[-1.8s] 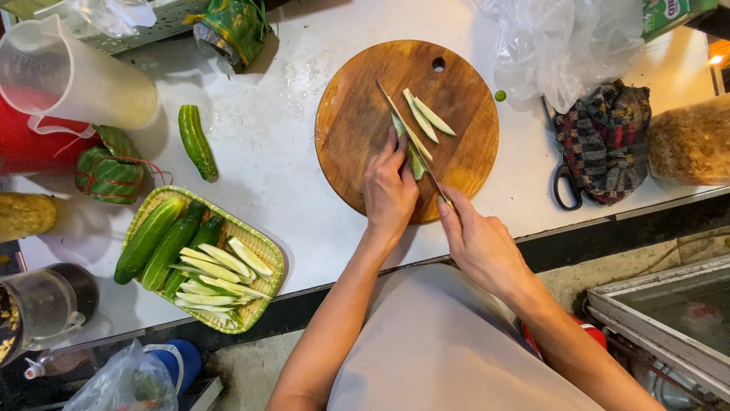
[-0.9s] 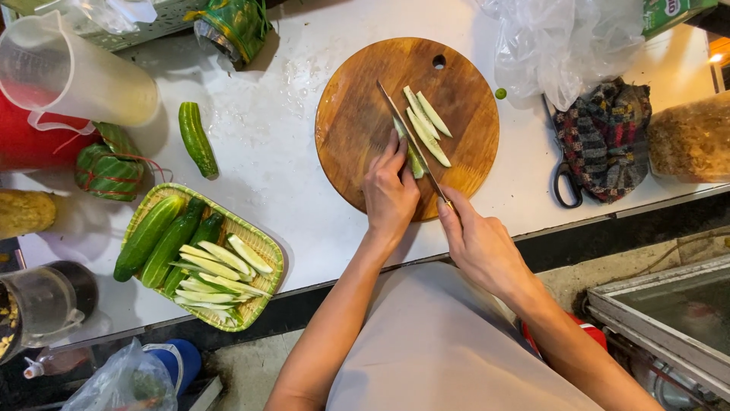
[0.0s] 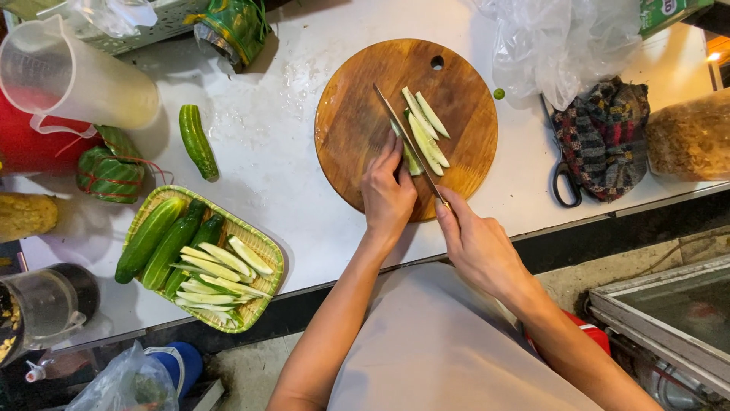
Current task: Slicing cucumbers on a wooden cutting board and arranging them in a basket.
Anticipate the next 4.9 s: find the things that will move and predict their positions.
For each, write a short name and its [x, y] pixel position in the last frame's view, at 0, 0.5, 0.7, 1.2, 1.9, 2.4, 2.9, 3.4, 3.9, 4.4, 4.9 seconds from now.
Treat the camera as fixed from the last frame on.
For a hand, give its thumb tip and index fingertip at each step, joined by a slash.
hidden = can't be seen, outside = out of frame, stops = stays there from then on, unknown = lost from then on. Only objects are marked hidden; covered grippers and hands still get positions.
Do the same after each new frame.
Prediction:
kitchen knife with wooden handle: [420, 160] [415, 150] [422, 156] [417, 161] [409, 152] [399, 182] [418, 162] [417, 158] [412, 158] [413, 158] [417, 167]
long cucumber half: [197, 143] [197, 143] [197, 143] [197, 143] [197, 143] [169, 130] [318, 137] [401, 155] stops
left hand: [403, 164]/[399, 132] [405, 164]/[401, 140] [401, 160]/[397, 141] [399, 158]/[396, 141] [398, 159]/[396, 141] [211, 128]/[184, 116] [316, 129]/[303, 109] [396, 153]/[386, 132] [397, 160]/[395, 135] stops
right hand: [441, 209]/[442, 190] [435, 197]/[436, 176] [439, 201]/[439, 182] [439, 211]/[441, 191] [432, 203]/[432, 181] [430, 221]/[429, 203] [444, 209]/[444, 193] [439, 207]/[439, 185] [434, 209]/[436, 185] [432, 204]/[433, 182] [436, 215]/[438, 195]

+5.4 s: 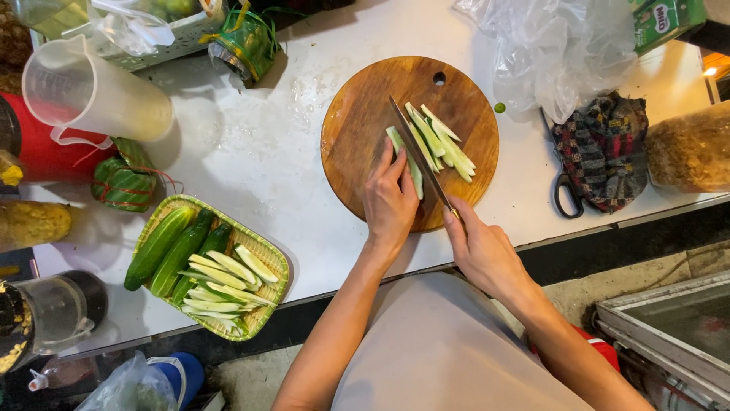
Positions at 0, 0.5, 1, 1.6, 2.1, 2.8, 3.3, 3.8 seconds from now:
kitchen knife with wooden handle: [428, 171] [432, 188] [422, 168] [415, 161] [420, 167] [429, 182] [426, 168] [426, 180]
right hand: [445, 216]/[446, 197] [448, 232]/[450, 212] [444, 217]/[446, 198] [438, 210]/[439, 190] [443, 216]/[444, 196] [448, 228]/[451, 207] [444, 215]/[446, 195] [445, 225]/[447, 207]

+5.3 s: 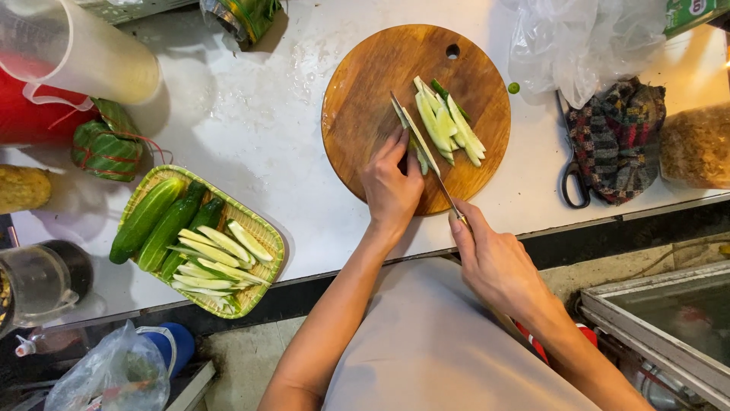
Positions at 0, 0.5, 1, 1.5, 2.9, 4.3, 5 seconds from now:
kitchen knife with wooden handle: [435, 170] [431, 149] [429, 160] [423, 146] [442, 147] [512, 139] [460, 173]
bunch of cucumber strips: [447, 122] [447, 122] [447, 122] [447, 122] [447, 122] [450, 125] [422, 111]
left hand: [408, 153]/[405, 129] [408, 155]/[405, 131] [409, 156]/[405, 131] [410, 158]/[406, 138] [406, 150]/[404, 135] [440, 121]/[397, 87] [458, 125]/[414, 84]
right hand: [453, 221]/[457, 200] [452, 202]/[455, 182] [448, 213]/[450, 193] [441, 196]/[443, 175] [464, 203]/[465, 186] [516, 193]/[523, 167] [475, 192]/[453, 186]

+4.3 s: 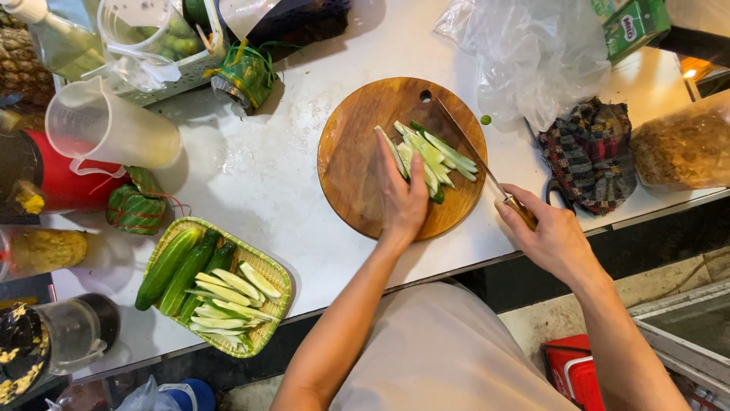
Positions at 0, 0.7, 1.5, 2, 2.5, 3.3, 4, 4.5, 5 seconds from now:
kitchen knife with wooden handle: [481, 163] [443, 196] [243, 309] [302, 227] [438, 125] [366, 123] [376, 119] stops
bunch of cucumber strips: [429, 156] [406, 147] [168, 284] [161, 275] [183, 279] [183, 279] [183, 279] [225, 265] [323, 264]
single cucumber strip: hidden hidden [365, 167] [365, 167] [380, 128] [88, 320] hidden hidden hidden
woven basket of cucumbers: [217, 287] [217, 287] [217, 287] [217, 287] [217, 287] [217, 287] [215, 268] [244, 254] [339, 249]
left hand: [420, 153]/[381, 128] [438, 156]/[394, 125] [191, 272]/[154, 267] [184, 261]/[141, 258] [410, 140]/[396, 137] [150, 278]/[143, 281] [173, 301]/[179, 305] [171, 299]/[179, 301] [282, 277]/[265, 262]
right hand: [499, 212]/[504, 188] [462, 214]/[443, 211] [270, 309]/[262, 300] [338, 244]/[329, 239] [450, 160]/[445, 140] [390, 167]/[383, 142] [269, 250]/[263, 226] [315, 231]/[307, 205] [411, 263]/[399, 222]

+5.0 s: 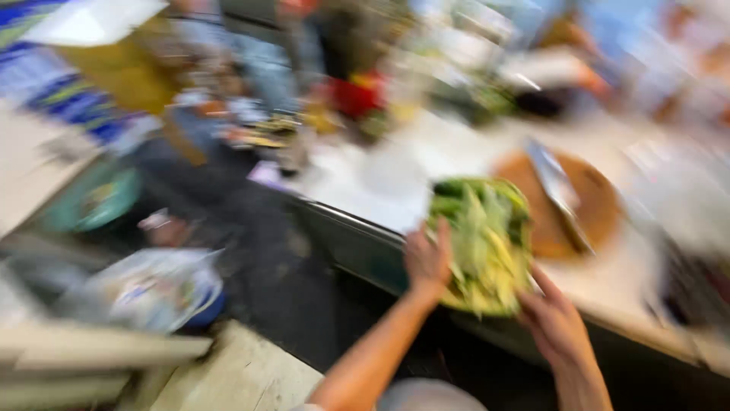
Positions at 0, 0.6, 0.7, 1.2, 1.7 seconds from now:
bunch of cucumber strips: [479, 234] [710, 391] outside outside outside
woven basket of cucumbers: [479, 245] [664, 375] [699, 388] outside outside
left hand: [445, 227]/[424, 222] [647, 334]/[626, 312] [686, 342]/[663, 320] outside outside
right hand: [522, 292]/[525, 264] outside outside outside outside

